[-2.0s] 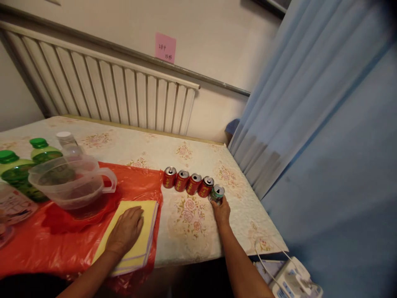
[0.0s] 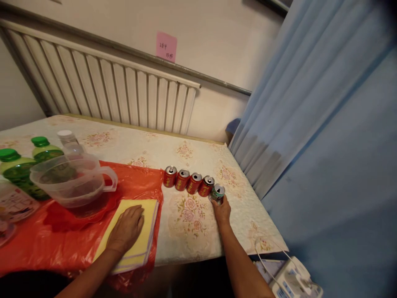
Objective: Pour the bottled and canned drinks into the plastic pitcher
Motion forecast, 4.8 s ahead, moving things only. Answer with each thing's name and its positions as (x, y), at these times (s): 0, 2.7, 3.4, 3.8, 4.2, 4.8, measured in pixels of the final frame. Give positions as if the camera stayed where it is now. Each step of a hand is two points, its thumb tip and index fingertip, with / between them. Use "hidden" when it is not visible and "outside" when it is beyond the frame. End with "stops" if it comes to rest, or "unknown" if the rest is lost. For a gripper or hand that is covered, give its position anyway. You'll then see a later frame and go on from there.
clear plastic drink bottle with pink label: (6, 232) hidden (90, 236) (99, 250) (102, 253) (90, 251)
white bottle cap: hidden hidden (89, 216) (109, 231) (95, 245) (135, 210)
right hand: (214, 199)/(220, 193) (209, 219)/(213, 213) (146, 222)/(152, 208) (102, 245)/(112, 213) (106, 247)/(109, 225) (138, 210)/(139, 201)

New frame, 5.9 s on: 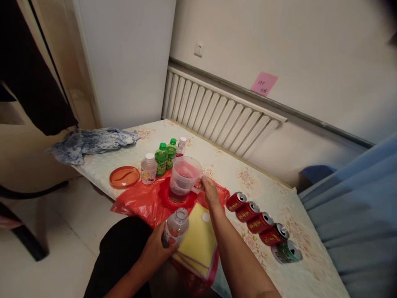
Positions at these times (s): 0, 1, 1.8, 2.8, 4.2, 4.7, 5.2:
clear plastic drink bottle with pink label: (176, 228) (183, 230) (204, 234) (210, 236) (211, 240) stops
clear plastic pitcher: (184, 179) (228, 200) (280, 267) (279, 271) (278, 272) stops
left hand: (176, 242)/(174, 223) (181, 248)/(179, 224) (199, 252)/(197, 226) (202, 252)/(202, 226) (203, 253)/(206, 231) stops
right hand: (204, 176)/(200, 184) (255, 189)/(255, 204) (308, 246)/(319, 265) (296, 243)/(309, 260) (285, 240)/(304, 256) (283, 239)/(303, 255) (284, 240)/(306, 255)

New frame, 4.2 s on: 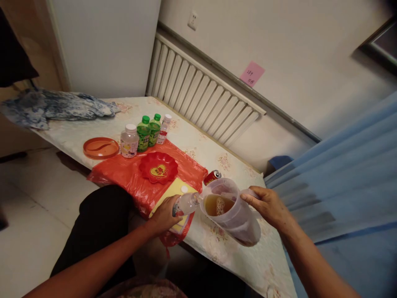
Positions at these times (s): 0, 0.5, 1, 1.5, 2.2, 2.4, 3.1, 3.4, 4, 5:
clear plastic drink bottle with pink label: (185, 204) (186, 204) (186, 205) (186, 205) (186, 205) (186, 205) (186, 205) (186, 206) (185, 205) (169, 205)
clear plastic pitcher: (230, 211) (230, 211) (230, 211) (230, 211) (231, 211) (231, 211) (230, 211) (230, 210) (225, 210) (179, 165)
left hand: (178, 214)/(182, 198) (178, 215)/(182, 197) (178, 215)/(182, 198) (178, 215)/(182, 197) (178, 215)/(182, 198) (178, 216)/(182, 197) (178, 216)/(182, 197) (178, 215)/(182, 197) (177, 215)/(181, 198) (163, 217)/(167, 199)

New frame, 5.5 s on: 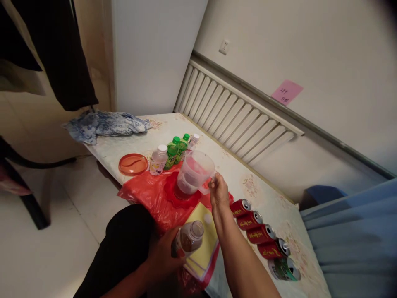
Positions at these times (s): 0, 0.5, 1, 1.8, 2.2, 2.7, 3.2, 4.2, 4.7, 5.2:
clear plastic drink bottle with pink label: (188, 239) (190, 236) (205, 238) (247, 267) (254, 260) (247, 258) (246, 258) (248, 260) (249, 256) (249, 231)
white bottle cap: (210, 217) (210, 217) (210, 217) (210, 217) (210, 217) (210, 216) (247, 230) (263, 251) (256, 242) (258, 219)
left hand: (187, 257)/(188, 229) (187, 253)/(190, 226) (202, 258)/(202, 232) (217, 271)/(221, 246) (206, 228)/(207, 221) (211, 220)/(210, 214) (248, 237)/(249, 230) (256, 252)/(268, 253) (231, 232)/(234, 228) (207, 226)/(208, 225)
right hand: (217, 174)/(217, 181) (217, 183)/(213, 184) (213, 260)/(214, 233) (239, 280)/(243, 260) (250, 265)/(255, 253) (243, 265)/(248, 253) (240, 266)/(247, 251) (240, 265)/(248, 249) (244, 263)/(250, 247) (244, 234)/(251, 225)

